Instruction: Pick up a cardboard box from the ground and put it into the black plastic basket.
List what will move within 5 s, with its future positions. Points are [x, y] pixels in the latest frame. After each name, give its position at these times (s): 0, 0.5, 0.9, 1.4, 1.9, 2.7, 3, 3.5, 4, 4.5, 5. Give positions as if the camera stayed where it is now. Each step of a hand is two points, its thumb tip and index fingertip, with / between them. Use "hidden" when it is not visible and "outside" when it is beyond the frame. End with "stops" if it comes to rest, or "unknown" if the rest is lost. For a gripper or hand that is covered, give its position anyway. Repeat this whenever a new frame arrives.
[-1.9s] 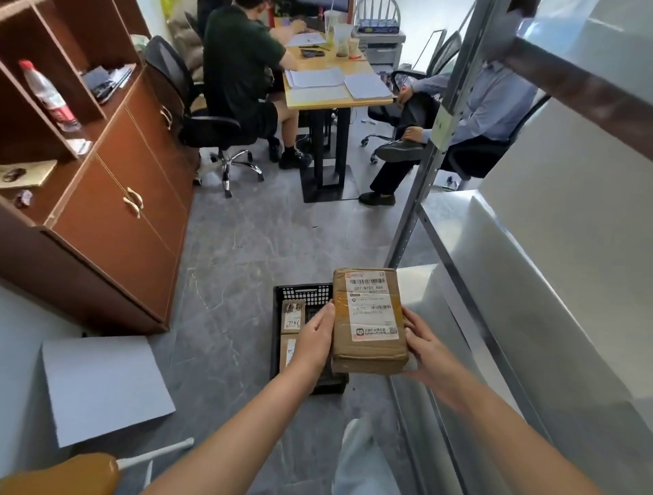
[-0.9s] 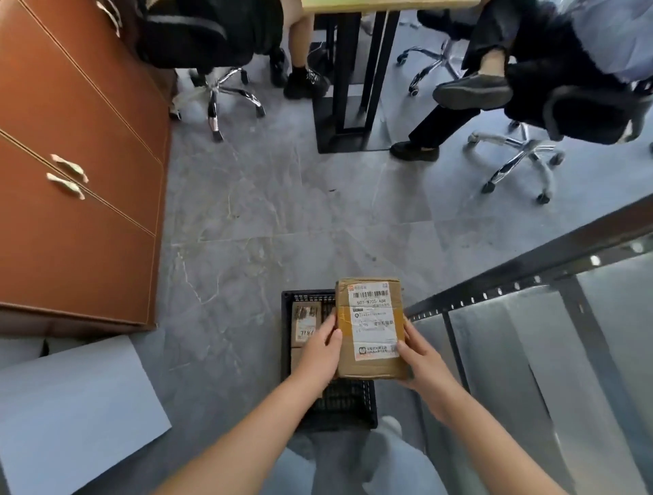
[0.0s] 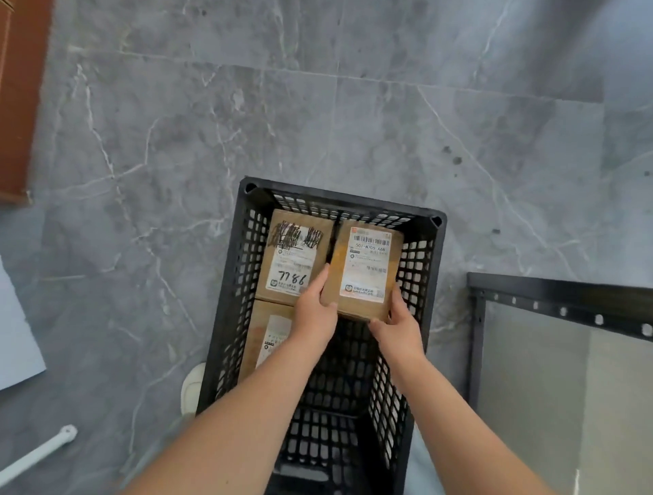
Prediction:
left hand: [332, 306]/[327, 265] [329, 296]/[321, 285] [318, 286]/[325, 268] [317, 243]/[325, 225] unknown
right hand: [372, 322]/[392, 281] [370, 301]/[391, 273] [373, 290]/[391, 248] [368, 270]/[376, 230] unknown

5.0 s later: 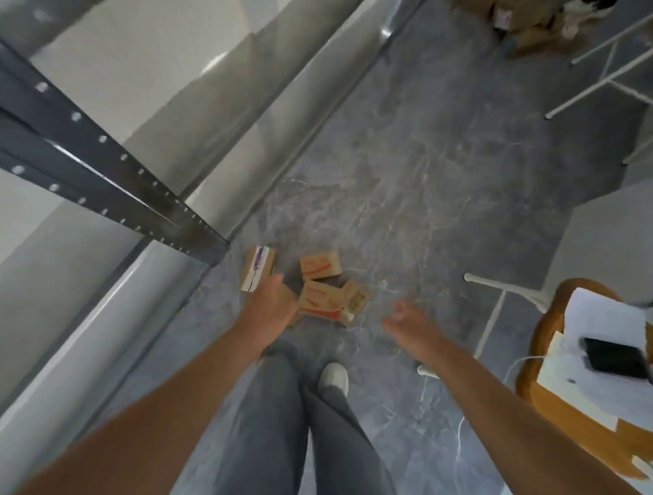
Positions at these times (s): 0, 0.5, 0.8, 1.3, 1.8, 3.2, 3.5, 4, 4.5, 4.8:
cardboard box with red stripe: [322, 301] [323, 300] [322, 292] [294, 76] hidden hidden hidden hidden hidden hidden
left hand: [298, 295]/[286, 282] [308, 294]/[306, 294] [298, 292]/[303, 286] [183, 84]/[203, 93] unknown
right hand: [383, 319]/[388, 314] [335, 298]/[338, 299] [337, 272]/[331, 281] [381, 30]/[366, 33] unknown

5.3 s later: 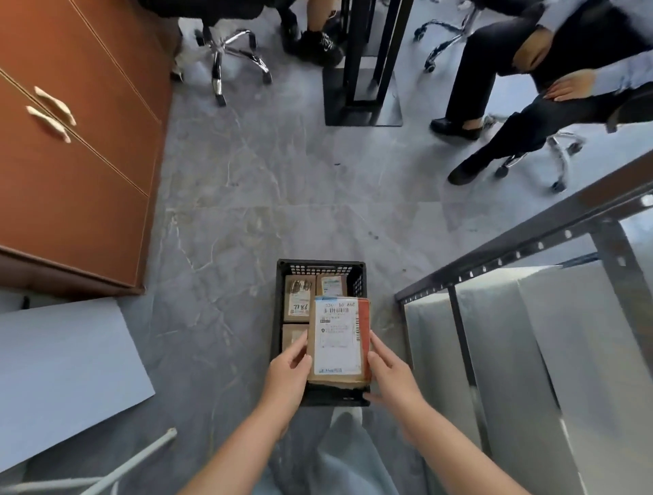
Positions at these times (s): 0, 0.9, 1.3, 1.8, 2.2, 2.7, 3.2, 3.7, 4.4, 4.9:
left hand: [310, 356]/[308, 328] [316, 352]/[316, 335] [321, 347]/[321, 340] [311, 262]/[310, 267] [335, 122]/[327, 117] [546, 399]/[529, 332] unknown
right hand: [371, 351]/[367, 327] [337, 357]/[340, 332] [329, 349]/[329, 335] [370, 264]/[373, 252] [430, 159]/[445, 148] outside unknown

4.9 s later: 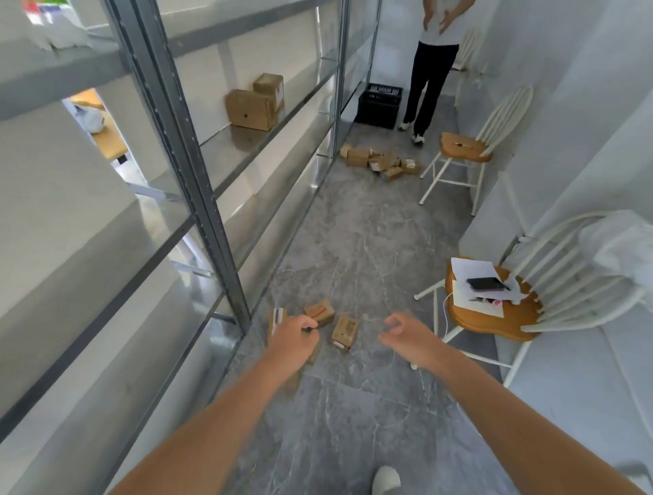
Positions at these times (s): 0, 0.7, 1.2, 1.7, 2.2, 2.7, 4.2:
cardboard box with black print and blue-cornered label: [345, 332] [345, 332] [345, 332] [345, 332] [346, 330] [326, 247] [168, 227]
left hand: [315, 329]/[318, 324] [346, 255]/[337, 254] [330, 261]/[328, 267] [334, 321]/[334, 326] [332, 337]/[338, 340] [311, 253]/[316, 250] [161, 279]/[174, 266]
right hand: [380, 333]/[384, 320] [392, 242]/[391, 241] [361, 241]/[362, 241] [349, 297]/[351, 295] [339, 313]/[341, 318] [332, 230]/[332, 241] [167, 194]/[160, 196]

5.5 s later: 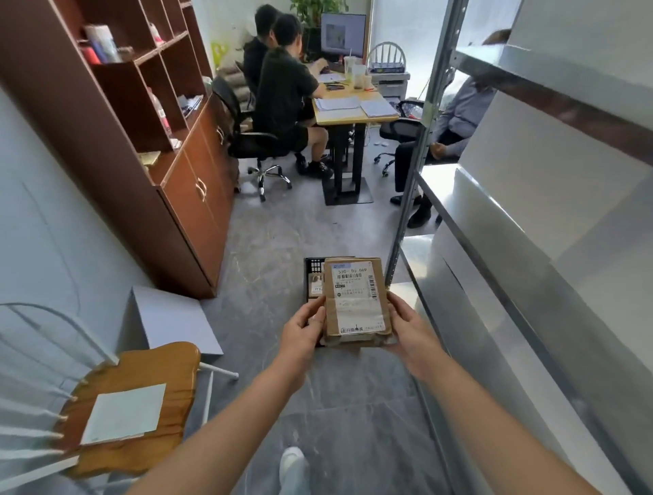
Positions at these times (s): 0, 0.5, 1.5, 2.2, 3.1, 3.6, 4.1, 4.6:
cardboard box with black print and blue-cornered label: [355, 301] [319, 206] [338, 253] [341, 309] [341, 316] [341, 325] [340, 323] [344, 316]
left hand: [328, 309]/[329, 298] [300, 217]/[296, 209] [326, 257]/[324, 260] [334, 306]/[333, 312] [335, 321]/[331, 313] [334, 327]/[326, 321] [330, 320]/[325, 318] [335, 264]/[335, 262]
right hand: [386, 304]/[379, 291] [341, 211]/[339, 203] [347, 249]/[349, 249] [339, 303]/[346, 301] [343, 326]/[349, 304] [348, 332]/[353, 314] [350, 319]/[355, 314] [343, 256]/[342, 262]

